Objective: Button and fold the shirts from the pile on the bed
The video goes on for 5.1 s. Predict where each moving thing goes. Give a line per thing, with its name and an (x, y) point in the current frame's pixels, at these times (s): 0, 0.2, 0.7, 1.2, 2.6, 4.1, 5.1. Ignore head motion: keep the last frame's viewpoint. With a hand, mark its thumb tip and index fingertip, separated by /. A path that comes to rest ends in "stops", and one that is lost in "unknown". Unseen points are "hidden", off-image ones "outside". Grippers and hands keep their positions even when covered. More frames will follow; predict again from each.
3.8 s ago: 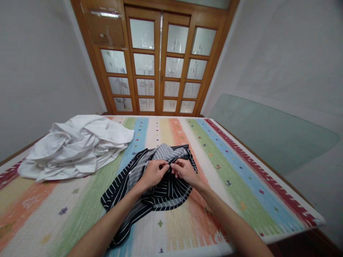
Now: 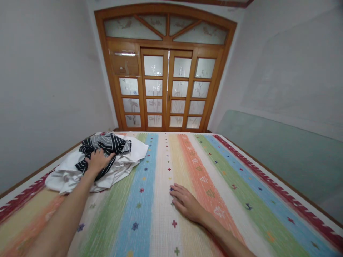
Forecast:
left hand: (114, 153)/(104, 151) (112, 155)/(102, 150) (134, 176)/(134, 163) (165, 195)/(166, 180) (164, 195)/(167, 179) unknown
right hand: (174, 202)/(169, 194) (174, 201)/(169, 195) (188, 189)/(184, 181) (188, 190)/(185, 179) (186, 190)/(183, 179) unknown

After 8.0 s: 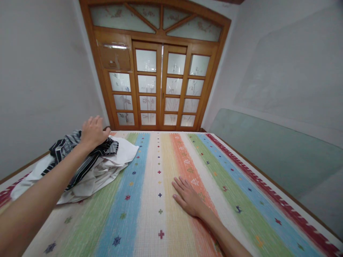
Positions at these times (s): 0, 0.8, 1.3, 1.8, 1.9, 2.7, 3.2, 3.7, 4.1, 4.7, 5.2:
black shirt with white stripes: (84, 158) (82, 155) (150, 166) (165, 187) (165, 188) (157, 200) (155, 205) (159, 203) (158, 198) (153, 192) (160, 194)
left hand: (109, 128)/(102, 119) (110, 134)/(111, 133) (179, 172)/(183, 172) (166, 219)/(172, 197) (157, 209)/(161, 189) (135, 170)/(136, 170) (135, 161)/(134, 164) (129, 153)/(128, 154) (124, 134)/(125, 135) (111, 136)/(111, 137) (135, 156)/(131, 157)

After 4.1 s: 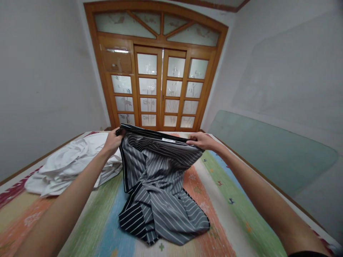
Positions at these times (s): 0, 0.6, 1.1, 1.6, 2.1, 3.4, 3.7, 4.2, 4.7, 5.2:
black shirt with white stripes: (159, 183) (156, 177) (160, 188) (161, 188) (162, 192) (168, 196) (165, 192) (163, 189) (162, 173) (161, 171)
left hand: (129, 131)/(129, 132) (117, 132)/(117, 134) (137, 153)/(133, 155) (134, 164)/(137, 155) (126, 163)/(129, 159) (169, 187)/(179, 179) (149, 156)/(151, 152) (157, 164)/(157, 158) (146, 148)/(145, 149) (132, 180)/(130, 176)
right hand: (186, 143)/(191, 145) (215, 129)/(210, 133) (187, 155)/(192, 155) (200, 166)/(206, 165) (211, 148)/(215, 152) (184, 172)/(180, 168) (188, 161)/(185, 158) (174, 167)/(171, 159) (181, 151)/(180, 147) (193, 166)/(192, 164)

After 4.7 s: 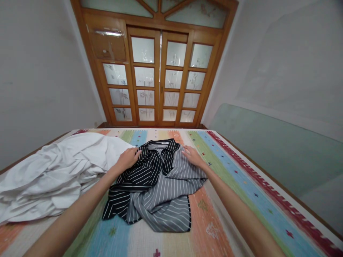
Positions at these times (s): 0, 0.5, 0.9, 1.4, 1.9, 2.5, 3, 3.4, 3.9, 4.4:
black shirt with white stripes: (160, 182) (158, 183) (157, 187) (158, 189) (158, 189) (157, 190) (158, 193) (159, 190) (156, 194) (156, 192)
left hand: (141, 152)/(139, 152) (121, 197)/(120, 189) (93, 182)/(98, 178) (134, 190)/(142, 177) (170, 173)/(170, 165) (167, 169)/(167, 163) (163, 165)/(165, 163) (112, 189)/(117, 174) (92, 218)/(92, 206) (68, 217)/(55, 213)
right hand: (182, 153)/(181, 148) (196, 174)/(195, 170) (211, 156)/(208, 161) (194, 175)/(185, 161) (194, 167)/(190, 165) (219, 177)/(220, 181) (218, 197)/(215, 193) (226, 212)/(217, 193) (231, 172)/(227, 172) (229, 189)/(227, 190)

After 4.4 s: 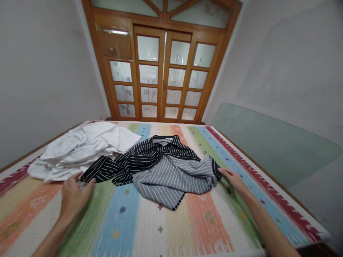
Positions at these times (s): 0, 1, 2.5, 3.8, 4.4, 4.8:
black shirt with white stripes: (159, 170) (156, 171) (159, 186) (159, 182) (159, 188) (159, 185)
right hand: (218, 168)/(217, 171) (230, 152)/(239, 144) (194, 200)/(196, 211) (221, 186)/(230, 189) (205, 198)/(210, 202) (189, 158)/(188, 155)

